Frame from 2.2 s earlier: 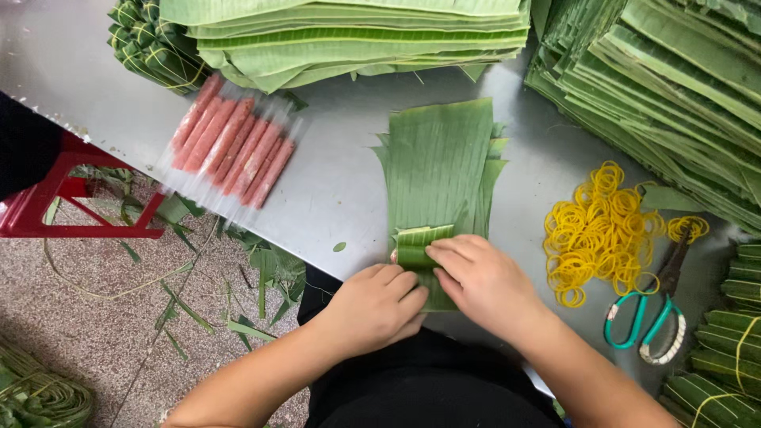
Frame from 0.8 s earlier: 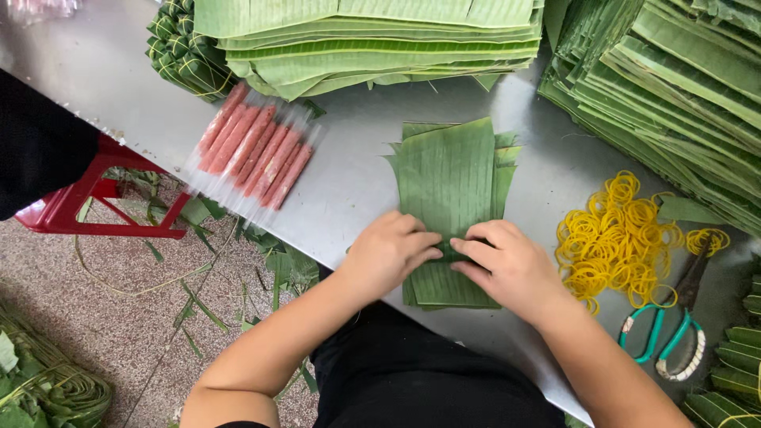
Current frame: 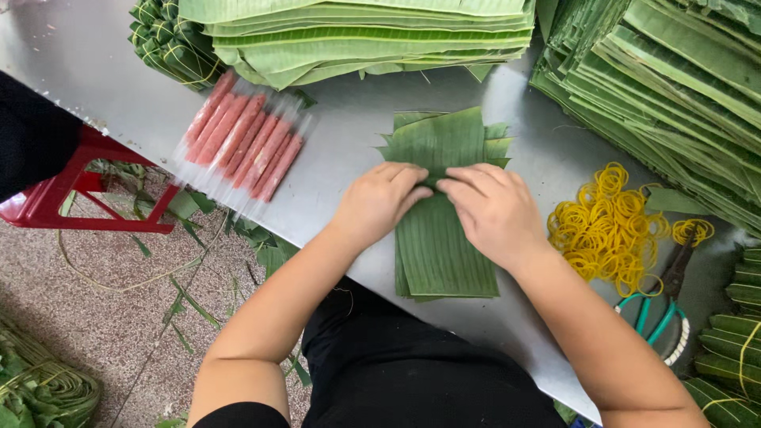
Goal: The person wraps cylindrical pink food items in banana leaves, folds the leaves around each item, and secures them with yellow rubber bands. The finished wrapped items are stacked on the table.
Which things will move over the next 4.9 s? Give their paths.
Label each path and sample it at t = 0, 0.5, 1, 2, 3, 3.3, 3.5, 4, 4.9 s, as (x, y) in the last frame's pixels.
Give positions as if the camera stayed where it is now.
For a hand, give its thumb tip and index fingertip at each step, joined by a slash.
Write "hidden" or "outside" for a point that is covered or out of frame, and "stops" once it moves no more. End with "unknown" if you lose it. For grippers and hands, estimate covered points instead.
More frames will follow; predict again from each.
banana leaf roll: (435, 182) (438, 203) (413, 234) (426, 267) (428, 291) (450, 309) (450, 302) (423, 278) (344, 275)
left hand: (428, 196)/(422, 175) (431, 215)/(418, 179) (438, 249)/(429, 204) (439, 310)/(433, 236) (410, 322)/(441, 262) (435, 346)/(446, 261) (435, 325)/(454, 267) (430, 316)/(417, 237) (343, 319)/(339, 235)
right hand: (453, 202)/(443, 181) (456, 210)/(458, 170) (450, 251)/(455, 211) (438, 314)/(432, 261) (414, 326)/(413, 294) (459, 272)/(447, 259) (462, 281)/(450, 269) (507, 234)/(507, 216) (628, 200)/(631, 197)

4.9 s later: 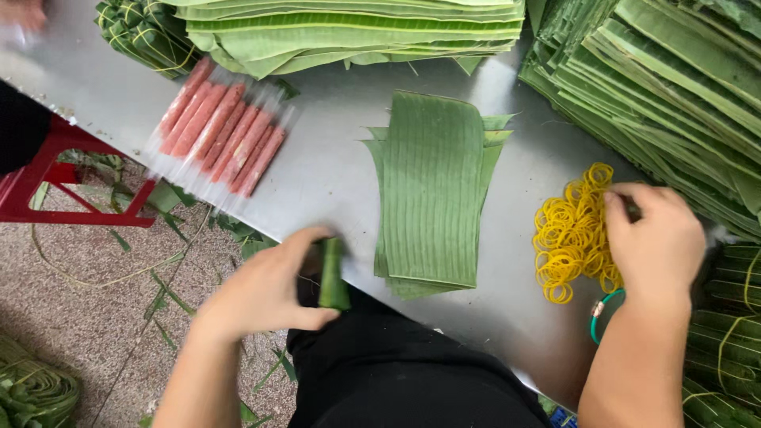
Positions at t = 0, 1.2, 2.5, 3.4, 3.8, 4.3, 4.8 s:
banana leaf roll: (332, 273) (424, 224) (445, 265) (323, 173) (315, 175) stops
banana leaf strip: hidden hidden hidden hidden (555, 32) (303, 172) (284, 187)
large pale banana leaf: hidden hidden hidden hidden hidden (344, 22) (358, 47)
yellow rubber band: hidden (425, 240) (463, 273) (318, 171) (311, 169) stops
left hand: (331, 318)/(327, 233) (434, 277)/(412, 183) (452, 301)/(437, 213) (322, 234)/(318, 172) (343, 217)/(339, 158) (334, 193)/(343, 165) (246, 184)/(308, 165)
right hand: (614, 198)/(617, 195) (454, 298)/(453, 297) (450, 311)/(440, 246) outside (491, 116)/(518, 66) (394, 182)/(393, 161) unknown

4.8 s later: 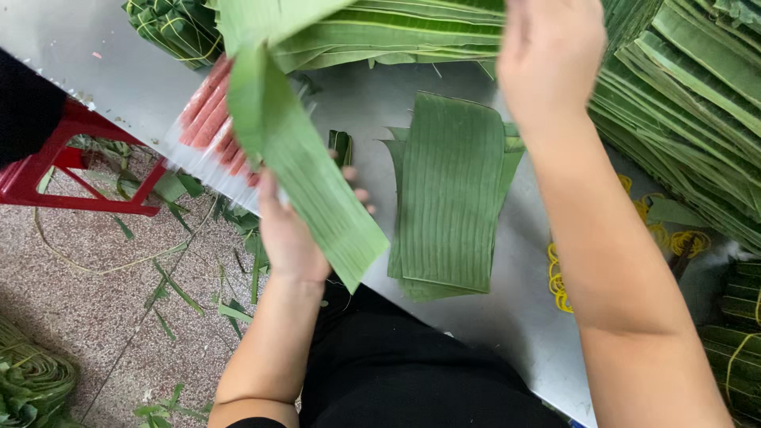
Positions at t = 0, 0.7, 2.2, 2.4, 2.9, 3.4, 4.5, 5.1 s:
banana leaf strip: (307, 172) (257, 156) (452, 293) (447, 294) (437, 253) (446, 276) (451, 196) (451, 194)
large pale banana leaf: (397, 34) (410, 67) (456, 29) stops
pink food stick in plastic: (289, 152) (289, 152) (289, 152) (289, 152) (289, 152) (289, 152) (296, 144) (325, 188)
left hand: (270, 167)/(332, 152) (290, 170)/(305, 164) (404, 313)/(431, 297) (394, 309)/(426, 293) (432, 260)/(457, 266) (403, 221)/(434, 226) (311, 162)/(297, 137) (341, 189)/(325, 189)

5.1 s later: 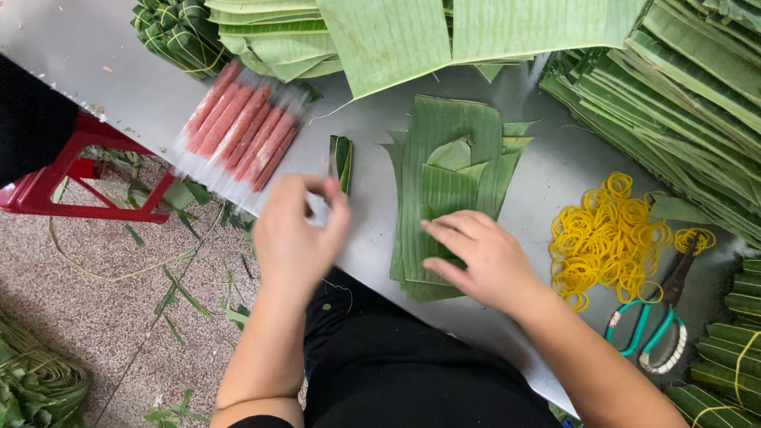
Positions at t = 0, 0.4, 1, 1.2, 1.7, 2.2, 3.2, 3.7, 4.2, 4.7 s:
banana leaf wrapper: (449, 188) (449, 188) (449, 188) (449, 188) (449, 188) (449, 188) (449, 188) (466, 196) (465, 198) (460, 192)
banana leaf strip: (451, 200) (463, 200) (463, 200) (463, 200) (456, 196) (455, 186) (464, 221) (449, 228) (455, 218) hidden
pink food stick in plastic: (323, 196) (437, 229) (459, 230) (466, 231) hidden hidden hidden hidden hidden hidden
left hand: (341, 196)/(325, 197) (407, 222)/(413, 210) (434, 237)/(425, 231) (447, 258)/(445, 227) (443, 228)/(452, 210) (447, 225)/(449, 208) (455, 232)/(453, 220) (443, 256)/(445, 233) (444, 233)/(444, 219) (444, 207)/(445, 183)
right hand: (431, 263)/(428, 224) (475, 240)/(461, 240) (482, 236)/(490, 237) (476, 247)/(478, 234) (461, 247)/(464, 226) (465, 223)/(463, 209) (476, 237)/(480, 219) (461, 258)/(460, 230) (460, 241)/(461, 217) (461, 209)/(460, 178)

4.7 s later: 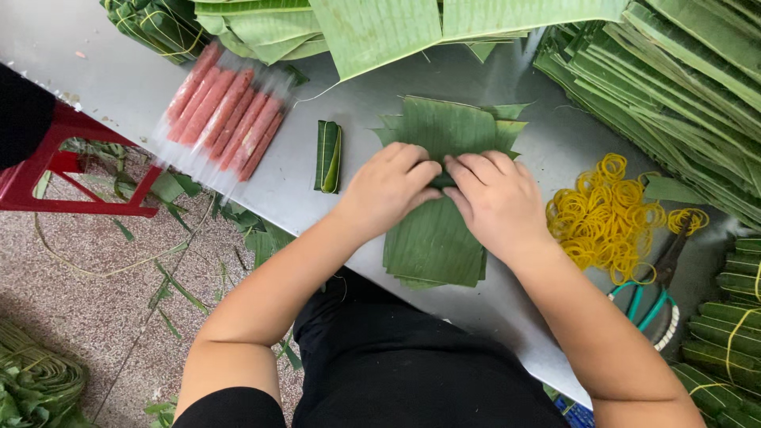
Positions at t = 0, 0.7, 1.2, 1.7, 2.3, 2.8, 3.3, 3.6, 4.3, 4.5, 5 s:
banana leaf wrapper: (442, 172) (435, 151) (433, 235) (440, 244) (441, 238) (459, 279) (458, 277) (473, 280) (482, 292) (484, 318) (475, 269)
left hand: (432, 192)/(432, 167) (426, 174)/(424, 141) (445, 250)/(452, 214) (443, 261)/(447, 209) (451, 286)/(445, 197) (443, 302)/(470, 233) (447, 280)/(475, 256) (452, 326)/(480, 231) (466, 315)/(490, 266) (470, 342)/(488, 269) (478, 301)/(466, 239)
right hand: (449, 194)/(448, 162) (441, 177)/(443, 134) (457, 233)/(445, 198) (439, 298)/(438, 238) (458, 267)/(447, 221) (447, 296)/(442, 281) (440, 291)/(453, 249) (499, 242)/(479, 223) (497, 271)/(483, 260) (499, 278)/(489, 264) (533, 222)/(518, 206)

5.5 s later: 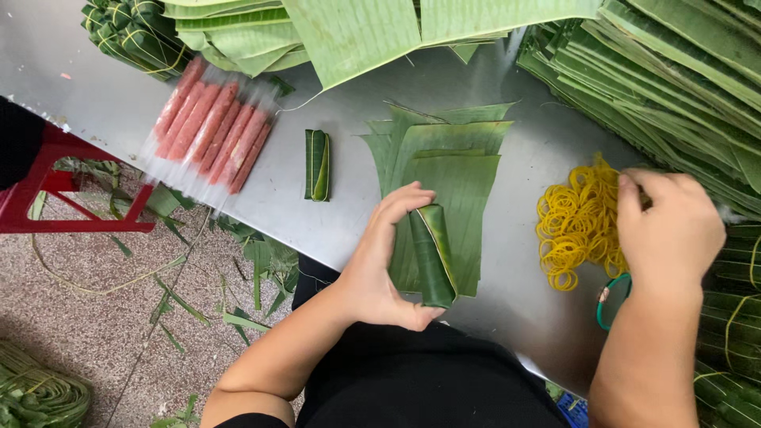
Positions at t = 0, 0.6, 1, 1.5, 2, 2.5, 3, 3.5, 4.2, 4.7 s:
banana leaf wrapper: (433, 256) (431, 249) (411, 218) (419, 221) (432, 265) (447, 272) (367, 248) (277, 161) (290, 139) (290, 139)
large pale banana leaf: (414, 24) (414, 24) (414, 24) (414, 24) (414, 24) (414, 24) (414, 24) (390, 33) (413, 93) (356, 118)
yellow rubber band: (621, 176) (459, 241) (415, 236) (430, 256) (451, 256) (467, 292) (372, 248) (282, 161) (277, 175) (274, 185)
left hand: (437, 308)/(420, 204) (422, 325)/(443, 205) (433, 274)/(397, 170) (401, 239)/(433, 191) (456, 297)/(412, 219) (456, 321)/(451, 215) (374, 299)/(364, 192) (290, 196)/(266, 149) (271, 149)/(280, 135) (327, 159)/(334, 141)
right hand: (624, 180)/(628, 184) (478, 239)/(473, 237) (453, 303)/(452, 300) (445, 312)/(446, 297) (459, 257)/(445, 215) (466, 284)/(440, 239) (456, 196)/(436, 202) (398, 63)/(393, 73) (448, 173)/(442, 192) (420, 160)/(405, 150)

